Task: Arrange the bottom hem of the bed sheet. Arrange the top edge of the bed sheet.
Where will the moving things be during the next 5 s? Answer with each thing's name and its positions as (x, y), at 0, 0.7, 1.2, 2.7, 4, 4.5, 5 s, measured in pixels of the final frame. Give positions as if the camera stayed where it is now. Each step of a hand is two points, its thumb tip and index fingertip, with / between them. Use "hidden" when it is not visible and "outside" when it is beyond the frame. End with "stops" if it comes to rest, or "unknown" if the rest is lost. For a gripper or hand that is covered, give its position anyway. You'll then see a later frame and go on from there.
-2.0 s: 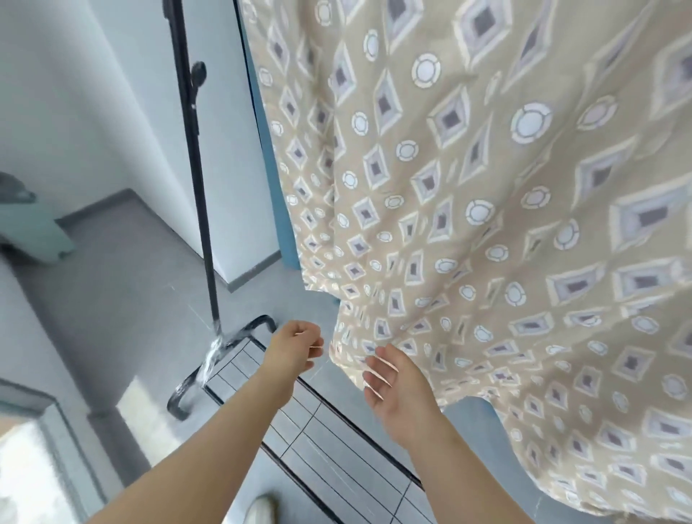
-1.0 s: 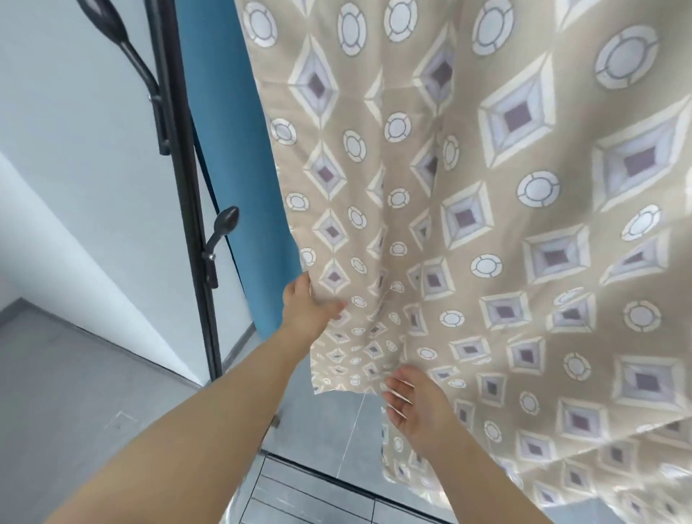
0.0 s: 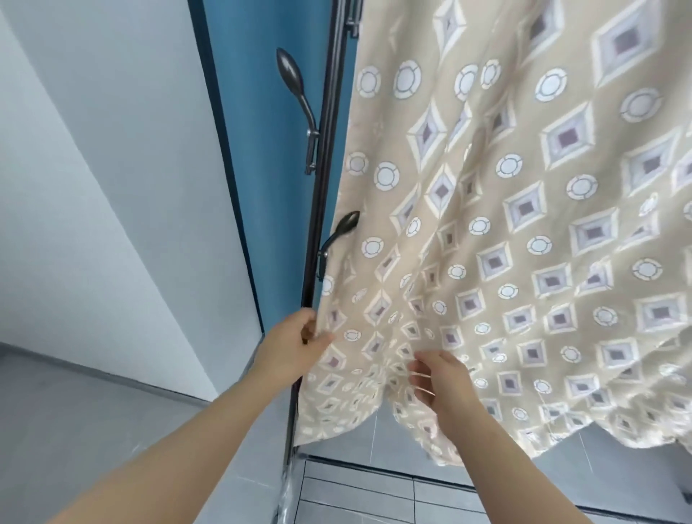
beige diamond-patterned bed sheet: (508, 227) (579, 113) (579, 113) outside outside outside outside
left hand: (331, 329)/(325, 328) (301, 150)/(315, 140) (291, 13)/outside outside outside outside outside
right hand: (414, 356)/(415, 355) (403, 182)/(401, 175) (366, 72)/(363, 60) outside unknown

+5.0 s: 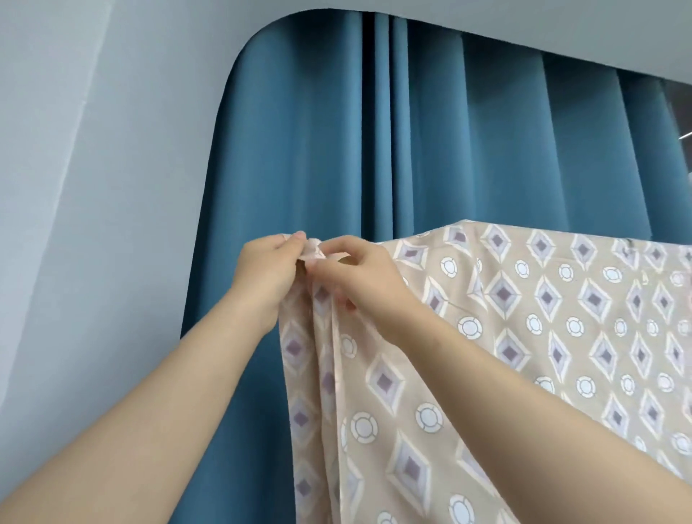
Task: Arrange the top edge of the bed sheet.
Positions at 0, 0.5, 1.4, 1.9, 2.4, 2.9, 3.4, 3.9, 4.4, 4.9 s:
beige diamond-patterned bed sheet: (508, 346) (484, 324) (484, 337) (600, 383) (600, 383) (600, 383) (600, 383) (600, 383) (600, 383) outside
left hand: (298, 222)/(312, 242) (279, 243)/(270, 211) (247, 275)/(194, 246) (418, 280)/(418, 265) outside outside outside outside outside outside
right hand: (305, 258)/(307, 259) (356, 257)/(352, 265) (348, 261)/(341, 268) (442, 291)/(435, 299) outside outside outside outside outside outside

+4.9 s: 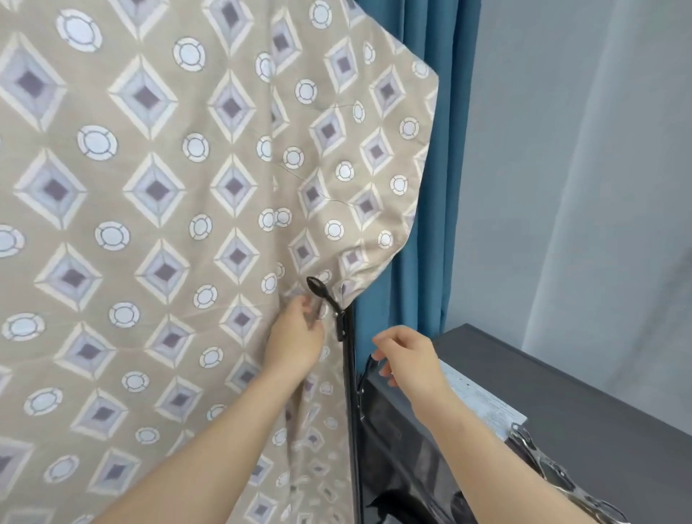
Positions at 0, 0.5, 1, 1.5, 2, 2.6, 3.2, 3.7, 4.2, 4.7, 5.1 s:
beige diamond-patterned bed sheet: (184, 238) (185, 234) (215, 240) (226, 189) (232, 147) (240, 148) (275, 181) (257, 201) (238, 172) (229, 163) (234, 162)
left hand: (316, 315)/(310, 292) (271, 274)/(283, 284) (350, 287)/(365, 298) (370, 231)/(362, 207) (380, 194)/(363, 130) (352, 209)/(369, 158) (394, 210)/(378, 203) (371, 214)/(385, 196) (365, 199)/(377, 180) (367, 182)/(386, 162) (363, 184)/(384, 163)
right hand: (379, 341)/(371, 345) (367, 307)/(360, 310) (378, 311)/(376, 313) (400, 222)/(383, 227) unknown

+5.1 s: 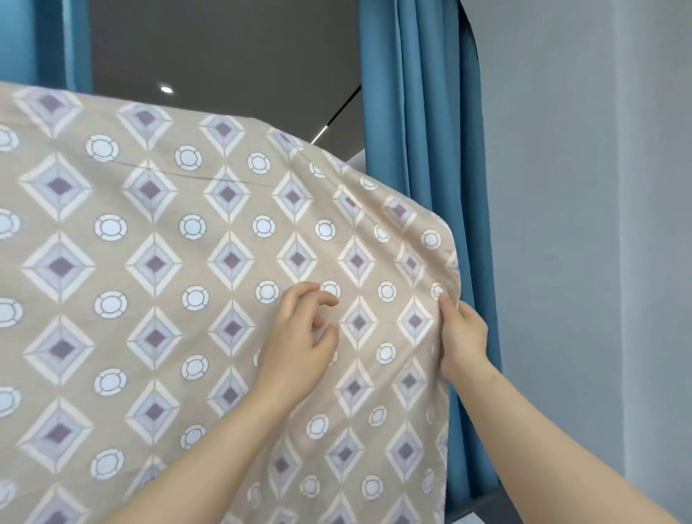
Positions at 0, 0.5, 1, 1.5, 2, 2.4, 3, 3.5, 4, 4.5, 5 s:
beige diamond-patterned bed sheet: (216, 303) (187, 264) (215, 245) (238, 227) (233, 225) (270, 226) (203, 235) (205, 232) (230, 234) (259, 235) (277, 249)
left hand: (334, 322)/(345, 305) (301, 236)/(312, 220) (246, 126)/(254, 98) (252, 101)/(268, 123) (272, 106)/(262, 132) (343, 78)/(345, 96) (242, 99)/(255, 100) (249, 109)/(223, 111) (295, 129)/(292, 135) (288, 125)/(277, 136) (297, 130)/(282, 138)
right hand: (438, 294)/(437, 313) (346, 193)/(345, 166) (329, 158)/(324, 170) (342, 147)/(344, 165) (342, 140)/(340, 158) (407, 118)/(398, 132) (339, 172)/(340, 160) (344, 173)/(325, 156) (347, 180)/(326, 173) (395, 140)/(382, 140) (392, 172)/(403, 195)

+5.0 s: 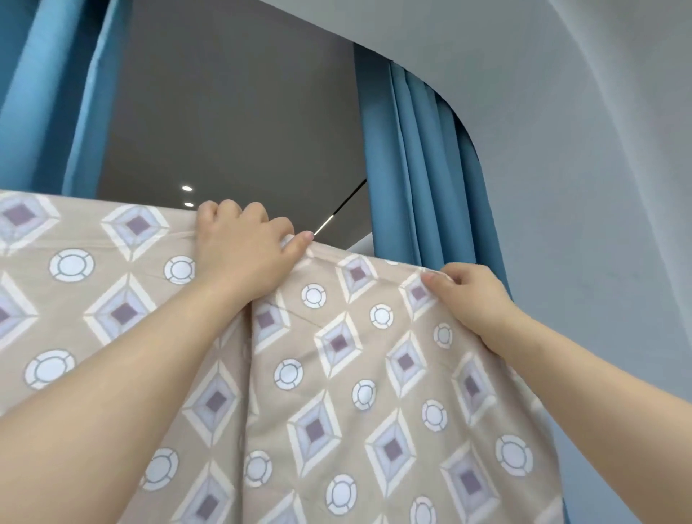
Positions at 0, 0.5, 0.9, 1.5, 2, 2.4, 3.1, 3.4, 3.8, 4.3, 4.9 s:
beige diamond-patterned bed sheet: (276, 373) (233, 367) (264, 371) (279, 421) (275, 409) (273, 433) (154, 413) (48, 408) (36, 408) (73, 381) outside
left hand: (308, 227)/(289, 235) (227, 190)/(245, 180) (293, 214)/(312, 224) (368, 294)/(370, 275) (408, 335)/(409, 313) (417, 370)/(418, 346) (317, 405)/(320, 382) (229, 370)/(251, 346) (117, 210)/(148, 197) (87, 188)/(105, 202) outside
right hand: (420, 270)/(436, 298) (375, 265)/(391, 289) (417, 255)/(416, 277) (466, 401)/(465, 387) (525, 406)/(507, 393) (527, 448)/(530, 451) (401, 442)/(409, 417) (341, 332)/(333, 344) (266, 230)/(266, 209) (211, 204)/(208, 208) (103, 172)/(100, 190)

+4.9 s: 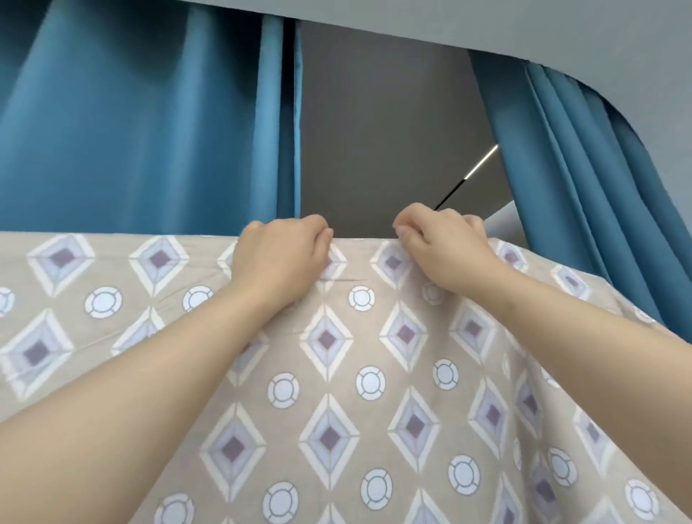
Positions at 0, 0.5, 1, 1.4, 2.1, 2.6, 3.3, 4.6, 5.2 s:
beige diamond-patterned bed sheet: (335, 384) (278, 374) (287, 368) (290, 377) (115, 384) outside outside outside outside
left hand: (329, 213)/(326, 227) (251, 219)/(263, 232) (282, 215)/(283, 230) (296, 222)/(306, 225) (40, 194)/(40, 231) outside outside outside outside
right hand: (413, 216)/(400, 229) (345, 222)/(348, 247) (377, 217)/(377, 241) (384, 225)/(383, 243) (151, 214)/(166, 226) outside outside outside outside

